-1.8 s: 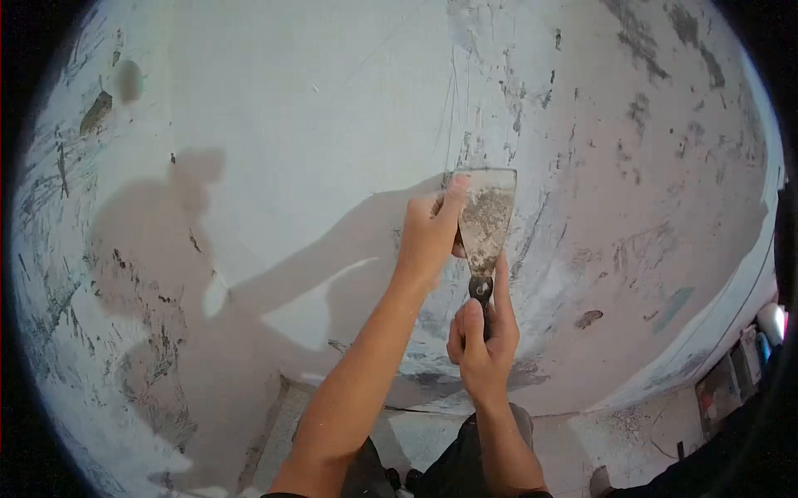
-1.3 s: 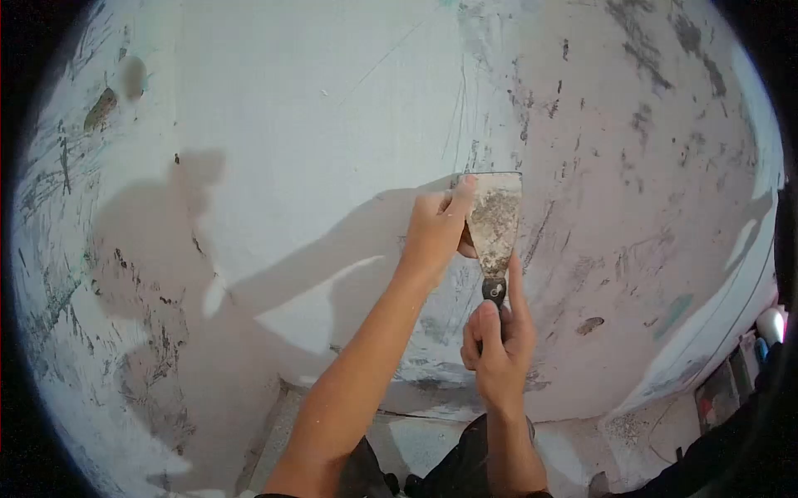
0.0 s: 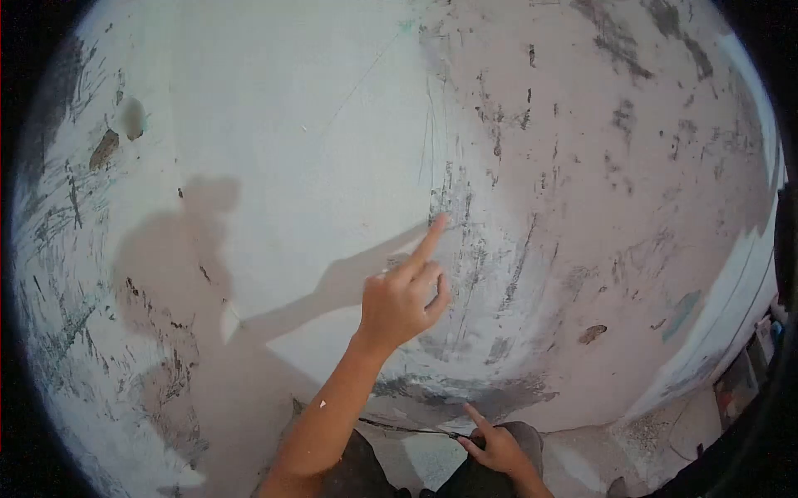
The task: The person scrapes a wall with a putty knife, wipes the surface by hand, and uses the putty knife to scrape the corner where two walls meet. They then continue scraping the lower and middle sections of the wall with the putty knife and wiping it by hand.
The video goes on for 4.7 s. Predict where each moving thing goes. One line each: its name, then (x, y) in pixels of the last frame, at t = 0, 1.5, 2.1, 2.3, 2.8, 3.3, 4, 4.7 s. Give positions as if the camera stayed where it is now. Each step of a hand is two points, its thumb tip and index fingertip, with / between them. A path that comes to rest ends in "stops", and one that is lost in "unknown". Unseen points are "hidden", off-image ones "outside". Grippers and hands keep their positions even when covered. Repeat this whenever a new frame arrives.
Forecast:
metal putty knife with black handle: (436, 432) (470, 257) (470, 424) (456, 422) (445, 410) (436, 419) (411, 415) (410, 416)
left hand: (437, 278)/(431, 280) (444, 266)/(457, 212) (460, 393)/(484, 374) (421, 399)/(428, 394) (423, 414)/(430, 413) (413, 411)/(420, 414) (384, 404)/(389, 397) (377, 400)/(385, 394)
right hand: (462, 439)/(469, 404) (458, 324)/(478, 282) (483, 446)/(477, 419) (475, 449)/(479, 414) (465, 442)/(470, 412) (456, 450)/(461, 414) (576, 494)/(583, 464) outside/(620, 494)

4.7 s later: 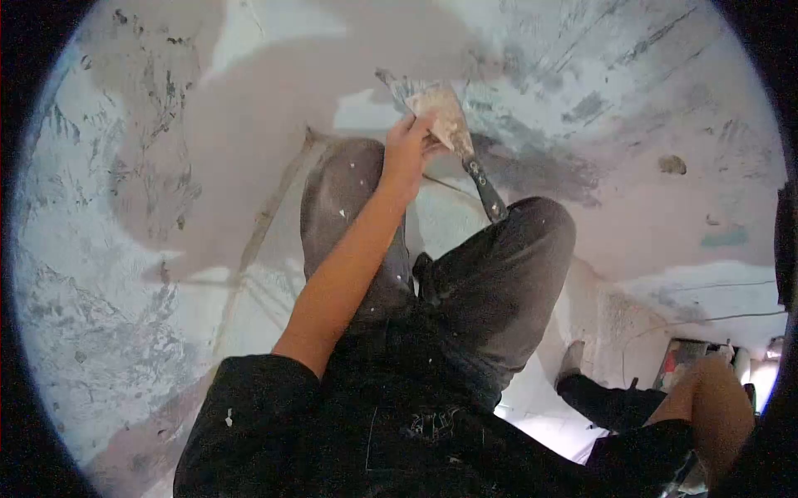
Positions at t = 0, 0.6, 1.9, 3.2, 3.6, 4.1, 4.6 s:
metal putty knife with black handle: (460, 143) (523, 126) hidden hidden (581, 270) (660, 25) outside
left hand: (426, 109)/(435, 108) (504, 68)/(508, 83) (327, 293)/(324, 290) (376, 201)/(375, 207) (328, 132)/(335, 136) unknown
right hand: (677, 397)/(689, 369) (557, 216)/(581, 163) (439, 393)/(432, 395) (534, 333)/(526, 334) (567, 285)/(570, 282) (638, 66)/(665, 46) (625, 9)/(646, 8)

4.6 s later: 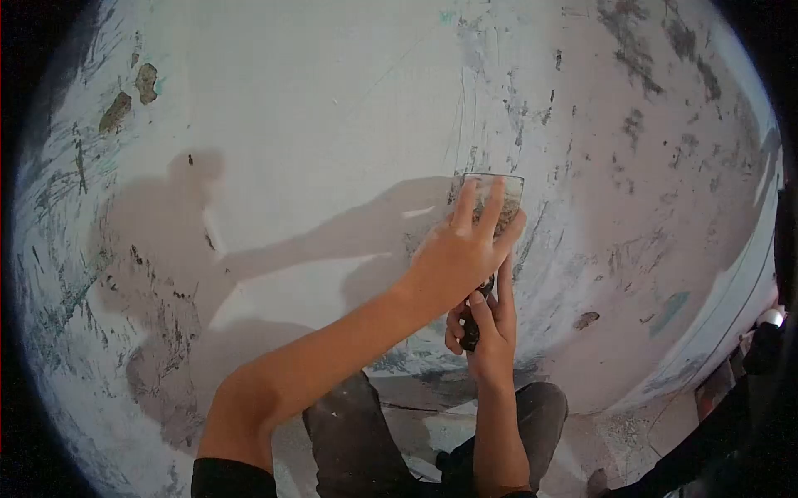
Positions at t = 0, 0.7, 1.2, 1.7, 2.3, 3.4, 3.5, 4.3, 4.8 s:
metal putty knife with black handle: (486, 247) (481, 244) (481, 231) (481, 230) (477, 234) (490, 234) (490, 227) stops
right hand: (477, 287)/(503, 250) (472, 292)/(490, 258) (469, 281)/(487, 249) (469, 282)/(488, 248) (462, 286)/(486, 253) (482, 284)/(502, 249) (481, 282)/(501, 244) (476, 278)/(502, 242) unknown

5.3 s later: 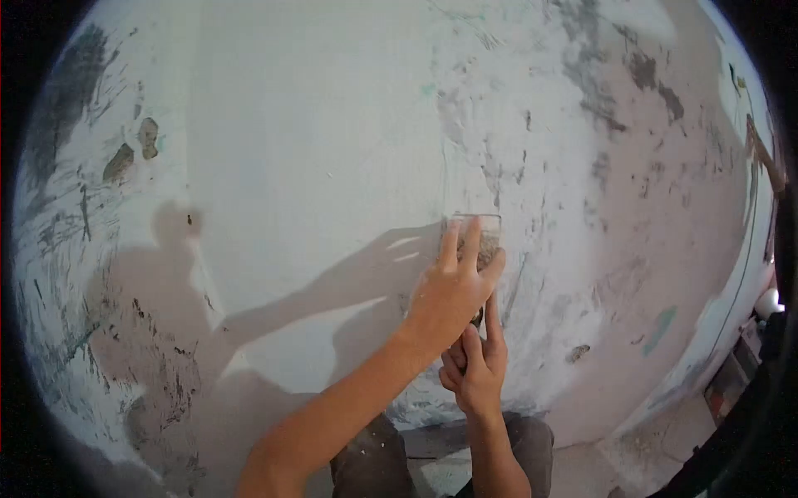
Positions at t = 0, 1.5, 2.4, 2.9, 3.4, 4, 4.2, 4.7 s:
metal putty knife with black handle: (474, 276) (468, 280) (476, 265) (474, 266) (475, 260) (478, 261) (472, 263) (474, 251)
left hand: (473, 283)/(496, 257) (465, 277)/(490, 253) (470, 265)/(500, 241) (466, 266)/(498, 241) (467, 258)/(497, 233) (469, 259)/(499, 232) (464, 263)/(496, 236) (463, 252)/(501, 224)
right hand: (473, 327)/(489, 293) (461, 325)/(479, 292) (467, 318)/(483, 277) (464, 316)/(481, 276) (468, 313)/(483, 275) (471, 312)/(486, 272) (464, 314)/(479, 276) (463, 306)/(482, 267)

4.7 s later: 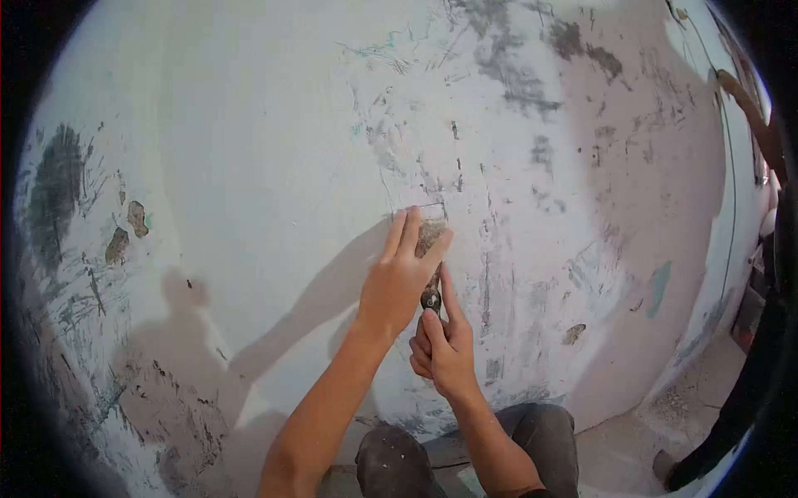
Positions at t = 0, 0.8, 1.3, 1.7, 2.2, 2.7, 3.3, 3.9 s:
metal putty knife with black handle: (428, 264) (541, 422) (508, 442) (549, 369) (458, 288) (416, 266) (417, 277) (406, 215)
left hand: (418, 267)/(447, 234) (476, 435)/(477, 432) (478, 472)/(482, 461) (476, 475)/(487, 462) (471, 471)/(481, 459) (474, 467)/(486, 456) (474, 476)/(484, 466) (471, 470)/(480, 464)
right hand: (425, 316)/(441, 276) (538, 451)/(549, 421) (516, 459)/(523, 433) (533, 408)/(556, 370) (459, 338)/(481, 292) (416, 309)/(404, 297) (426, 313)/(424, 315) (414, 244)/(415, 247)

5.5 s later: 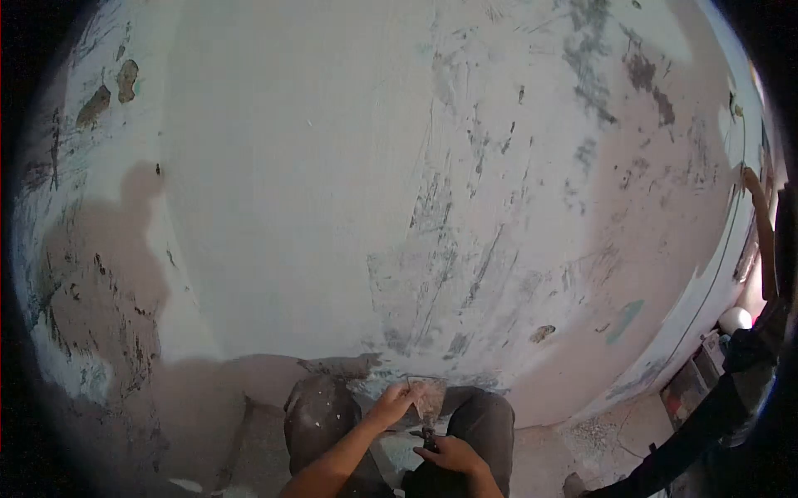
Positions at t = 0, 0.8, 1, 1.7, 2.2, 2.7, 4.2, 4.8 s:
metal putty knife with black handle: (428, 417) (378, 457) outside (341, 477) (349, 476) (448, 412) (576, 396) (473, 219)
left hand: (423, 388)/(423, 395) (431, 411)/(435, 403) (431, 421)/(434, 416) (429, 428)/(431, 425) (431, 430)/(432, 425) (414, 419)/(411, 413) (446, 388)/(464, 370) (463, 220)/(512, 178)
right hand: (417, 452)/(427, 444) (409, 485)/(399, 455) outside outside/(363, 479) outside/(373, 468) (457, 437)/(467, 418) (585, 421)/(593, 410) (467, 307)/(489, 257)

